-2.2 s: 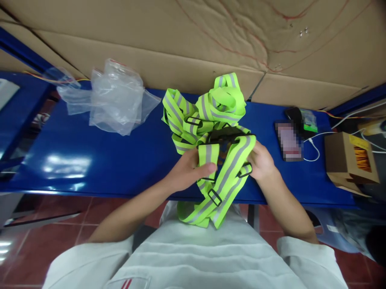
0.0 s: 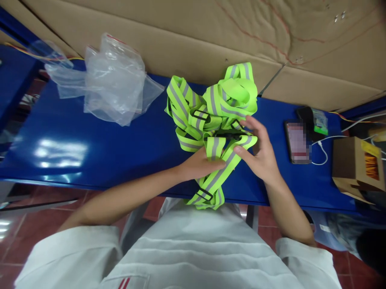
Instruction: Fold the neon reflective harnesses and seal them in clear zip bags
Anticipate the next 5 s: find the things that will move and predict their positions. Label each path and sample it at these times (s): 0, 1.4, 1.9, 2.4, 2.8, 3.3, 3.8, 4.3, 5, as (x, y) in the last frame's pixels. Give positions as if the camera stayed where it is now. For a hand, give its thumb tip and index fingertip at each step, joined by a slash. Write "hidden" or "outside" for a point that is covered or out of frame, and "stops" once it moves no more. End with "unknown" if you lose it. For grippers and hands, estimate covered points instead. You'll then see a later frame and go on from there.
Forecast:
neon reflective harness: (220, 162) (238, 149) (228, 167) (231, 163) (231, 161) (229, 166) (228, 162) (229, 162) (233, 163)
left hand: (231, 167)/(233, 162) (249, 175)/(251, 166) (234, 186)/(230, 192) (229, 183)/(224, 190) (234, 181)/(229, 180) (240, 160)/(240, 148) (228, 139)/(223, 119) (231, 143)/(230, 134) (233, 143)/(228, 159)
right hand: (233, 147)/(244, 117) (259, 113)/(252, 107) (241, 154)/(236, 147) (244, 144)/(246, 149) (249, 142)/(248, 141) (243, 157)/(239, 145) (233, 144)/(230, 140) (240, 144)/(236, 137) (243, 140)/(233, 147)

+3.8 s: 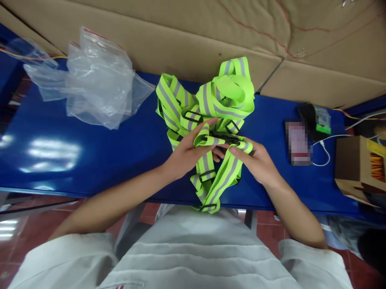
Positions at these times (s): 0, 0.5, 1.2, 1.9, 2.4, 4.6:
neon reflective harness: (222, 167) (224, 167) (227, 169) (229, 170) (225, 168) (143, 114)
left hand: (221, 144)/(218, 120) (225, 148)/(225, 136) (227, 148)/(222, 164) (224, 146)/(233, 152) (217, 139)/(221, 157) unknown
right hand: (228, 148)/(225, 142) (235, 148)/(232, 140) (238, 144)/(228, 151) (236, 155)/(233, 157) (239, 146)/(235, 145) (195, 177)/(207, 137)

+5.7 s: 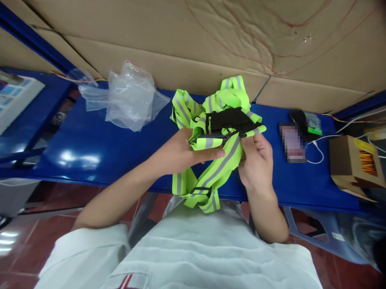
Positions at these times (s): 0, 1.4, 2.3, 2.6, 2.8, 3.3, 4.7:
neon reflective harness: (216, 154) (222, 151) (219, 158) (221, 156) (222, 156) (210, 159) (210, 162)
left hand: (228, 154)/(223, 142) (230, 166)/(228, 155) (225, 172)/(227, 164) (226, 170)/(226, 171) (228, 166)/(228, 170) (222, 164)/(222, 165) (222, 170)/(219, 170)
right hand: (242, 133)/(231, 136) (237, 120)/(242, 132) (229, 141)/(224, 135) (235, 141)/(230, 130) (235, 142)/(229, 129) (210, 160)/(207, 145) (210, 169)/(213, 136)

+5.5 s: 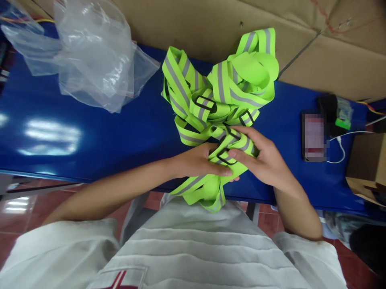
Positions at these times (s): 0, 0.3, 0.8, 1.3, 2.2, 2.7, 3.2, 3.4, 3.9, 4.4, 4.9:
neon reflective harness: (222, 162) (225, 162) (231, 159) (231, 157) (217, 163) (223, 161) (222, 160) (221, 158) (218, 156) (219, 142) (211, 132)
left hand: (236, 176)/(239, 171) (236, 181)/(234, 176) (235, 187)/(233, 177) (231, 188)/(233, 180) (232, 177)/(233, 167) (232, 177)/(226, 169) (233, 175)/(232, 166) (234, 170)/(233, 159) (237, 164)/(233, 145) (227, 144)/(226, 134) (221, 130)/(217, 121)
right hand: (227, 152)/(227, 131) (240, 141)/(234, 137) (259, 125)/(242, 131) (262, 117)/(241, 126) (226, 160)/(221, 132) (232, 147)/(234, 129) (237, 139)/(227, 134) (234, 134)/(230, 129) (238, 134)/(234, 133) (250, 131)/(241, 145) (220, 152)/(224, 150)

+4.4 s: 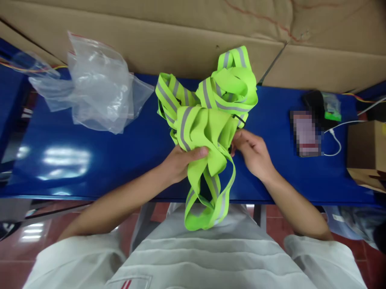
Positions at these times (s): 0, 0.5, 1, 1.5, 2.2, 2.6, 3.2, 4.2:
neon reflective harness: (208, 149) (200, 141) (200, 136) (208, 145) (209, 151) (208, 145) (205, 144) (215, 170)
left hand: (212, 149)/(216, 141) (204, 138)/(205, 129) (193, 125)/(198, 119) (213, 147)/(211, 130) (221, 154)/(217, 141) (216, 147)/(214, 136) (215, 145)/(213, 135) (224, 174)/(229, 157)
right hand: (233, 135)/(230, 149) (210, 157)/(215, 155) (217, 157)/(216, 155) (234, 138)/(238, 138) (221, 145)/(227, 154) (224, 144)/(232, 142) (225, 144)/(230, 142) (215, 160)/(223, 148)

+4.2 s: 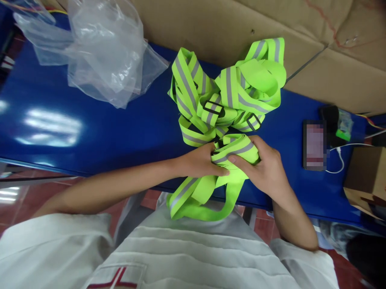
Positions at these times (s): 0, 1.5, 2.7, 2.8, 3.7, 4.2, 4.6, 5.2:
neon reflective harness: (223, 169) (259, 155) (301, 159) (315, 173) (286, 152) (277, 151) (257, 150) (265, 155)
left hand: (232, 174)/(238, 157) (241, 161)/(232, 161) (222, 187)/(224, 178) (219, 185)/(224, 178) (269, 192)/(269, 108) (247, 164)/(277, 133) (234, 159)/(260, 123) (252, 194)/(260, 129)
right hand: (227, 159)/(236, 147) (279, 137)/(277, 126) (345, 128)/(317, 124) unknown

